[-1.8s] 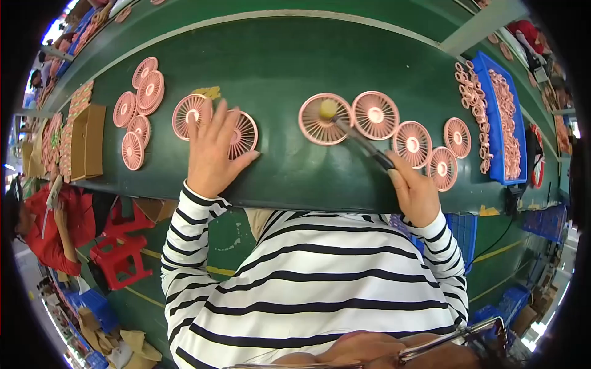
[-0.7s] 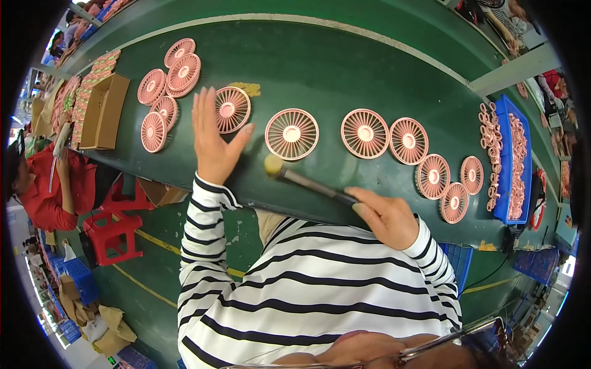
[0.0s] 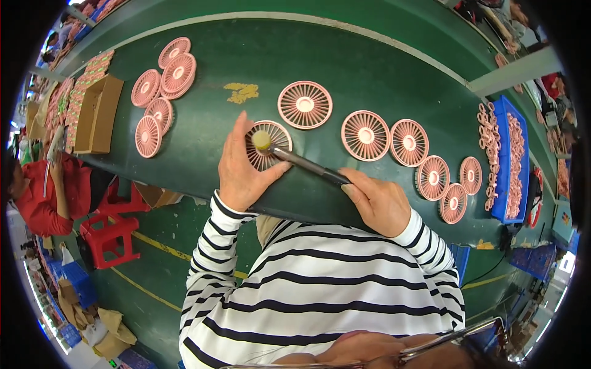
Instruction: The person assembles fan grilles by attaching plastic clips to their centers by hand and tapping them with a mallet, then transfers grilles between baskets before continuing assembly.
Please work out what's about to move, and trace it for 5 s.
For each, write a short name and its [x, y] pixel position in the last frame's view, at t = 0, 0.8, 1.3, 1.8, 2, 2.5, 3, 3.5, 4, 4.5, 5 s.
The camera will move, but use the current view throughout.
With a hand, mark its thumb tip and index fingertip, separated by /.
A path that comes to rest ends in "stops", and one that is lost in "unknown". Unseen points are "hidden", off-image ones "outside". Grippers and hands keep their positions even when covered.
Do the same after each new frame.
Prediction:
mallet with yellow head: [306, 164] [444, 184] [401, 35] [437, 86] [440, 97] [404, 15] [426, 117] stops
pink fan grille: [268, 146] [326, 130] [374, 17] outside stops
pink fan grille: [305, 104] [305, 104] [345, 6] outside stops
pink fan grille: [409, 143] [409, 143] [409, 143] [390, 91] [361, 26] [308, 6] [286, 4] stops
pink fan grille: [432, 177] [432, 177] [371, 50] outside stops
pink fan grille: [452, 203] [443, 200] [403, 61] [372, 11] stops
pink fan grille: [470, 175] [470, 175] [470, 175] [470, 175] [472, 125] [389, 33] [358, 25] stops
pink fan grille: [175, 52] [175, 52] [175, 52] [175, 52] [175, 52] [175, 52] [175, 52] [175, 52] [175, 52] [221, 57] [284, 71]
pink fan grille: [178, 73] [178, 73] [178, 73] [178, 73] [178, 73] [178, 73] [178, 73] [178, 73] [178, 73] [217, 92] [267, 119]
pink fan grille: [146, 88] [146, 88] [146, 88] [146, 88] [146, 88] [146, 88] [146, 88] [146, 88] [146, 88] [146, 88] [222, 83]
left hand: [282, 164]/[243, 113] [288, 150]/[294, 113] [357, 38]/[350, 11] [391, 147]/[414, 126] [384, 64]/[395, 46] outside [366, 17]/[371, 12] [378, 33]/[385, 28] [397, 55]/[397, 52] [199, 35]/[183, 24] [298, 105]/[291, 71]
right hand: [349, 191]/[345, 172] [434, 212]/[446, 210] [407, 61]/[417, 57] [436, 119]/[447, 124] [435, 128]/[445, 134] [406, 41]/[413, 44] [473, 117]/[473, 122] [481, 113]/[483, 119] [483, 122]/[486, 116] [476, 139]/[476, 141] [432, 150]/[434, 151]

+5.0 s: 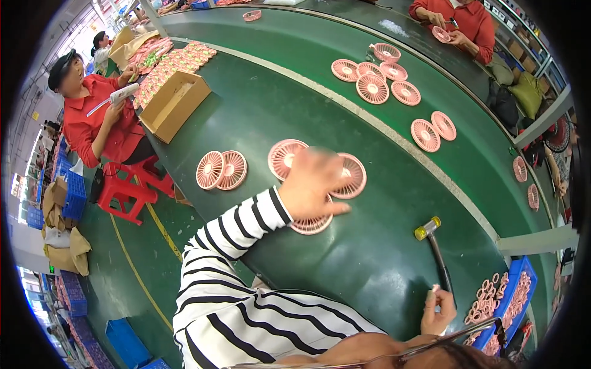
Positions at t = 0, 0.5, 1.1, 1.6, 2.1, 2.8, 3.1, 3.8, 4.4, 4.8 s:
pink fan grille: [211, 170] [204, 156] [317, 277] [374, 304] [374, 314] [371, 320] [359, 336] [365, 338] [370, 323] [369, 318]
pink fan grille: [344, 175] [365, 220] stops
pink fan grille: [309, 212] [314, 233] stops
pink fan grille: [289, 160] [327, 184] stops
small pink ring clip: [435, 289] [427, 282] [388, 311] [392, 321] [373, 311] [371, 317] hidden hidden [371, 324] [369, 319]
left hand: [341, 208]/[350, 176] [218, 149]/[197, 137] [326, 238]/[326, 261] [358, 284]/[365, 283] [365, 312]/[371, 298] [367, 318]/[376, 299] [359, 332]/[372, 313] [359, 341]/[374, 319] [368, 314]/[379, 303] [370, 312]/[379, 299]
right hand: [431, 292]/[433, 294] [423, 288]/[427, 286] [380, 316]/[386, 316] [385, 323]/[391, 329] [366, 317]/[373, 318] [363, 325]/[371, 323] [356, 340]/[363, 334] [365, 337]/[387, 319] [366, 327]/[376, 318] [365, 321]/[376, 312]

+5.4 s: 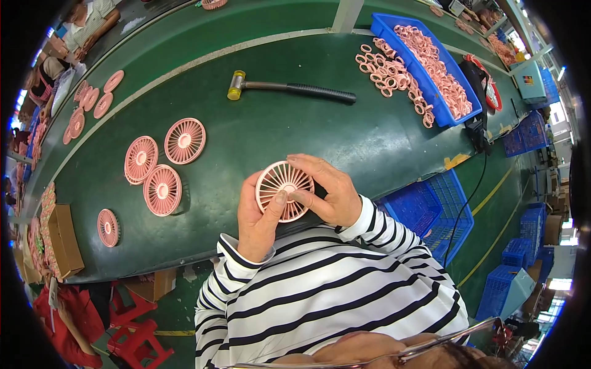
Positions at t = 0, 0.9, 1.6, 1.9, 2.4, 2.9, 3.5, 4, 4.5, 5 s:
pink fan grille: [284, 191] [287, 194] [269, 189] [256, 184] [272, 165] stops
pink fan grille: [185, 141] [185, 141] [185, 141] [185, 141] [185, 141] [185, 135] [269, 186] [268, 181] [303, 212] [328, 195]
small pink ring clip: hidden hidden hidden hidden hidden hidden [289, 191] [273, 184] hidden hidden
left hand: [280, 192]/[271, 172] [288, 197]/[271, 175] [272, 192]/[245, 170] [261, 188]/[234, 167] [272, 191]/[269, 161] [192, 142]/[179, 127] [236, 187]/[256, 170] [266, 199]/[256, 190] [302, 214]/[297, 182] [330, 204]/[323, 175]
right hand: [294, 195]/[293, 160] [298, 191]/[294, 161] [309, 178]/[307, 158] [350, 149]/[349, 134] [377, 100]/[386, 103] [375, 98]/[383, 99] [293, 201]/[296, 194] [278, 195]/[277, 186] [307, 222]/[308, 207] [334, 198]/[331, 168]

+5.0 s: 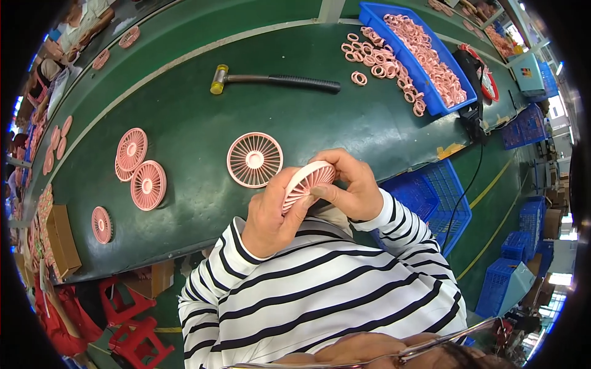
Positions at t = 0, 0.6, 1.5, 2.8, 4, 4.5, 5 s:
pink fan grille: [307, 186] [316, 142] stops
pink fan grille: [148, 185] [148, 185] [124, 212] [238, 190] [186, 177] stops
pink fan grille: hidden hidden [136, 191] [136, 191] [136, 191] [138, 184] [126, 201]
small pink ring clip: hidden [359, 81] [312, 128] [244, 190] hidden hidden hidden
small pink ring clip: hidden hidden [337, 91] [337, 91] [340, 89] [355, 91] [365, 96]
left hand: [310, 196]/[301, 166] [281, 165]/[274, 129] [130, 208]/[120, 201] [230, 198]/[224, 173] [202, 195]/[185, 172] [155, 184]/[129, 168] [132, 195]/[122, 186]
right hand: [314, 189]/[311, 159] [360, 84]/[364, 84] [310, 141]/[314, 135] [250, 196]/[245, 182] [334, 100]/[338, 87] [352, 79]/[361, 87] [355, 93]/[366, 91]

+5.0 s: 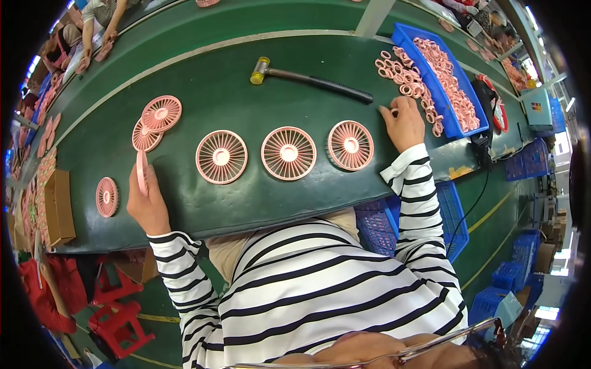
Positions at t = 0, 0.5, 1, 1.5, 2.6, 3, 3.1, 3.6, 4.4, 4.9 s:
pink fan grille: [142, 173] [163, 181] [189, 185] [245, 178] [277, 182] [292, 213] [289, 210] [167, 170] [193, 167] [193, 167]
pink fan grille: [162, 113] [162, 113] [162, 113] [162, 113] [162, 113] [162, 113] [162, 113] [162, 113] [168, 111] [168, 140]
small pink ring clip: [393, 112] [391, 120] [397, 124] [352, 153] [284, 184] hidden hidden hidden hidden hidden
small pink ring clip: hidden hidden hidden hidden hidden hidden hidden [405, 89] [376, 107] [335, 144]
left hand: [150, 168]/[140, 157] [165, 180]/[158, 170] [192, 185]/[184, 173] [209, 185]/[220, 161] [271, 178]/[271, 157] [295, 211]/[294, 187] [290, 211]/[287, 185] [176, 179]/[170, 157] [173, 126]/[158, 100] [168, 151]/[159, 136]
right hand: [384, 107]/[394, 107] [390, 116]/[392, 112] [388, 119]/[396, 119] [347, 161]/[354, 152] [291, 192]/[290, 173] [303, 229]/[295, 208] [303, 225]/[293, 203] [398, 91]/[406, 89] [374, 114]/[378, 112] [333, 158]/[337, 150]

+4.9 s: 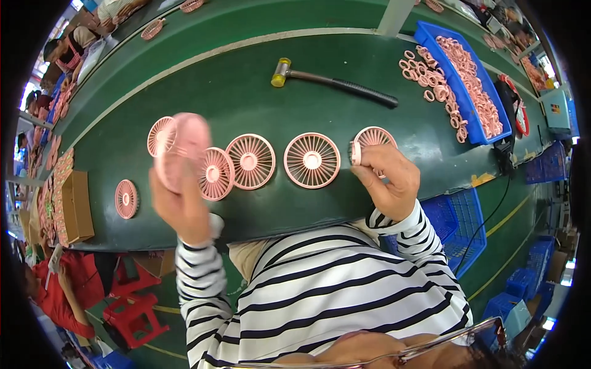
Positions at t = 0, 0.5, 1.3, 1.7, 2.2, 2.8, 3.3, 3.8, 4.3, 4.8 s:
pink fan grille: [183, 152] [296, 184] [295, 182] [294, 183] [302, 198] [314, 222] [313, 218] [305, 219] [159, 188] [180, 174]
small pink ring clip: [356, 153] [305, 186] [303, 185] [304, 185] [310, 197] hidden hidden hidden hidden hidden
left hand: [183, 162]/[174, 147] [273, 183]/[285, 164] [279, 183]/[281, 162] [283, 186]/[279, 163] [292, 189]/[302, 174] [313, 218]/[315, 193] [314, 228]/[300, 196] [309, 231]/[292, 205] [172, 189]/[159, 176] [198, 183]/[187, 164]
right hand: [354, 167]/[358, 159] [303, 204]/[310, 195] [303, 198]/[308, 192] [301, 199]/[309, 191] [309, 208]/[309, 181] [319, 232]/[313, 213] [323, 221]/[323, 178] [313, 222]/[316, 189] [362, 168]/[360, 162] [429, 93]/[431, 92]

